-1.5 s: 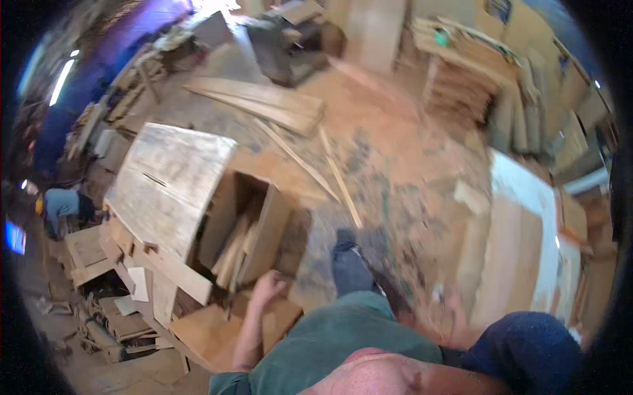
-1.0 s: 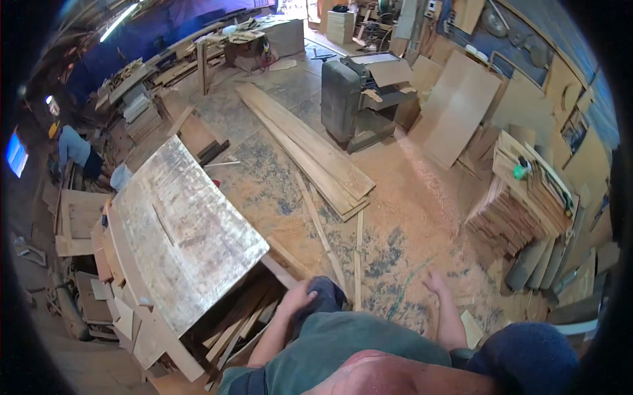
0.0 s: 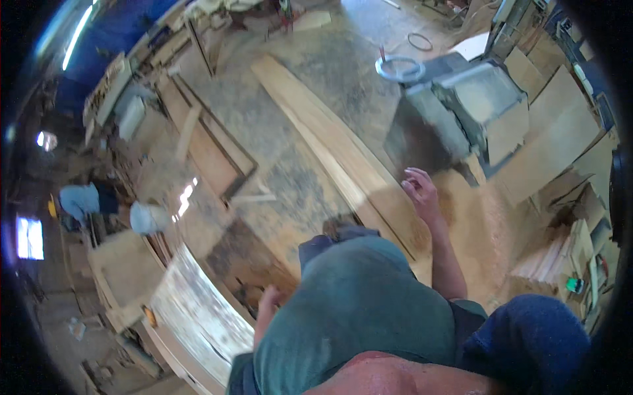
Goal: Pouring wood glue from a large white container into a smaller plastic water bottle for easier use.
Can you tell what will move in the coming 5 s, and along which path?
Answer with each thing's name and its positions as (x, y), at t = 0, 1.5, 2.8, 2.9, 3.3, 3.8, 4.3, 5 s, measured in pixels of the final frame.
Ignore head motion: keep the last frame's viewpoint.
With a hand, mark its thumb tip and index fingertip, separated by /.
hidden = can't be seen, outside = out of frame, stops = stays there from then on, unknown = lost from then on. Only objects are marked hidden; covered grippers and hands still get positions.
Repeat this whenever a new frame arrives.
left hand: (284, 293)/(278, 290) (302, 19)/(299, 22) outside outside outside outside outside outside
right hand: (406, 182)/(408, 170) outside outside outside outside outside outside outside

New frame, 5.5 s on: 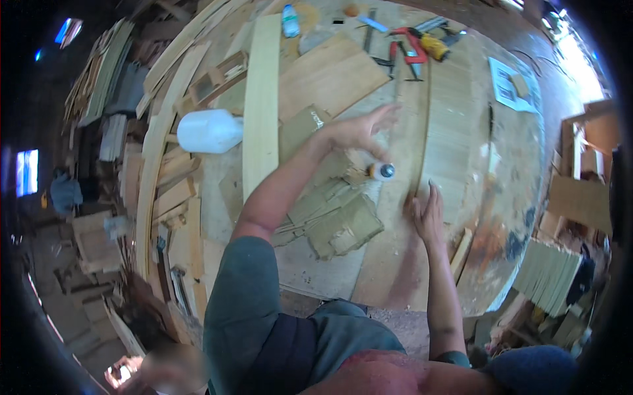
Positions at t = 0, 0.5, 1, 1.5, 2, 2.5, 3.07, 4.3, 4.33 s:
plastic water bottle with green label and blue cap: (290, 21) (290, 21) (294, 17) (300, 27) (136, 80) (472, 340) outside outside outside
left hand: (389, 160)/(399, 108) (298, 35)/(293, 25) (295, 29)/(279, 24) (279, 32)/(279, 25) (138, 76)/(153, 24) (441, 139)/(481, 63) (488, 373)/(485, 368) outside outside
right hand: (417, 201)/(434, 183) (401, 182)/(418, 162) (397, 186)/(413, 166) (398, 184)/(413, 166) (412, 247)/(431, 227) (420, 328)/(431, 322) outside outside outside

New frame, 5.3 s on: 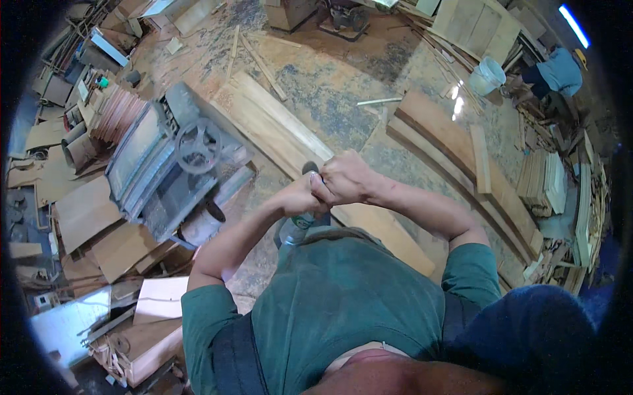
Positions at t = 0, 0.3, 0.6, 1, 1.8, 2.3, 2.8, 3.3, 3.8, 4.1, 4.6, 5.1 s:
plastic water bottle with green label and blue cap: (299, 223) (263, 105) (251, 92) (246, 117) (344, 333) (343, 386) outside outside outside stops
left hand: (320, 208)/(320, 205) (296, 95)/(293, 86) (278, 77)/(272, 67) (255, 130)/(238, 124) (343, 326)/(343, 335) (340, 382)/(342, 388) outside outside outside outside outside outside
right hand: (314, 182)/(331, 183) (289, 74)/(305, 84) (273, 56)/(288, 65) (234, 96)/(251, 96) (245, 281)/(249, 279) (234, 373)/(237, 373) outside outside (238, 391)/(233, 386) (225, 382)/(224, 377) (193, 379)/(191, 375) (178, 373)/(177, 369)

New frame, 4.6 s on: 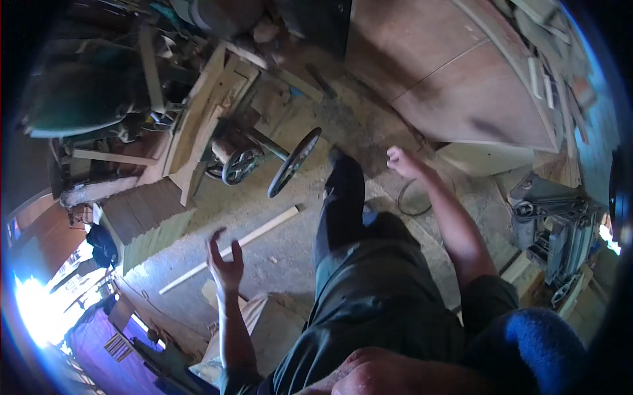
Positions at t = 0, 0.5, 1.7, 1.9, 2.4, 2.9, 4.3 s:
clear empty plastic bottle with teal label: hidden hidden hidden hidden (290, 62) (308, 70) (380, 366)
left hand: (233, 243)/(223, 230) (226, 126)/(222, 113) (256, 30)/(245, 23) (244, 38)/(233, 30) (223, 52)/(213, 44) (228, 64)/(217, 54) (392, 359)/(386, 368)
right hand: (387, 164)/(389, 154) (342, 77)/(340, 69) (294, 52)/(284, 43) (286, 52)/(278, 41) (296, 68)/(296, 59) (315, 67)/(314, 74) (359, 378)/(356, 375)

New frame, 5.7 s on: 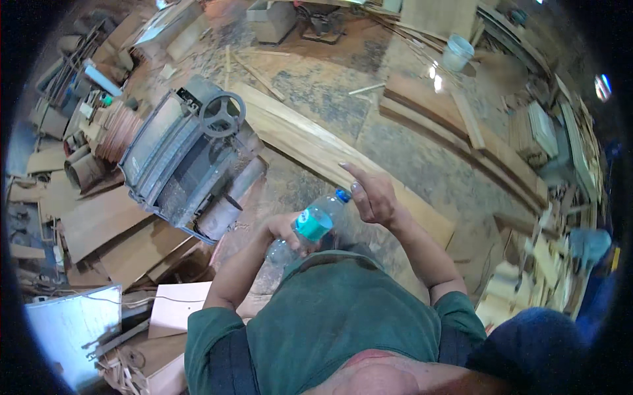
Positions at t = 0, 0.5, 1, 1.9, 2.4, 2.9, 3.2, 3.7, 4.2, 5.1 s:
clear empty plastic bottle with teal label: (308, 228) (246, 24) (246, 90) (214, 48) (213, 14) (195, 29) (214, 1) outside outside outside
blue bottle cap: (342, 196) outside outside (250, 1) outside outside outside outside outside outside
left hand: (295, 249)/(323, 236) (251, 25)/(244, 24) (244, 77)/(236, 73) (215, 50)/(212, 52) (212, 16)/(209, 15) (192, 29)/(191, 32) (212, 2)/(212, 3) outside outside outside
right hand: (353, 183)/(342, 161) (401, 137)/(405, 137) (387, 96)/(391, 98) (246, 2)/(248, 5) outside outside outside outside outside outside

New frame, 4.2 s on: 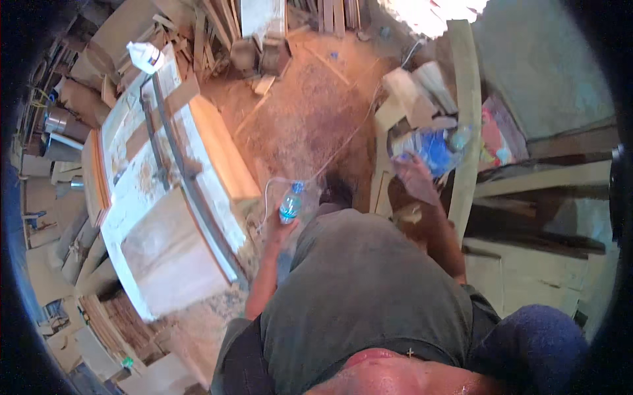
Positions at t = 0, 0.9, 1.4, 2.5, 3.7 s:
clear empty plastic bottle with teal label: (290, 207) (228, 144) (177, 115) (159, 77) (158, 69)
blue bottle cap: (404, 159) (202, 31) (217, 39) hidden (163, 70)
left hand: (298, 221)/(285, 201) (245, 135)/(224, 148) (192, 101)/(179, 115) (164, 69)/(156, 85) (162, 60)/(153, 76)
right hand: (405, 160)/(404, 151) (211, 34)/(199, 37) (216, 39)/(215, 42) (175, 72)/(167, 75) (128, 58)/(127, 58)

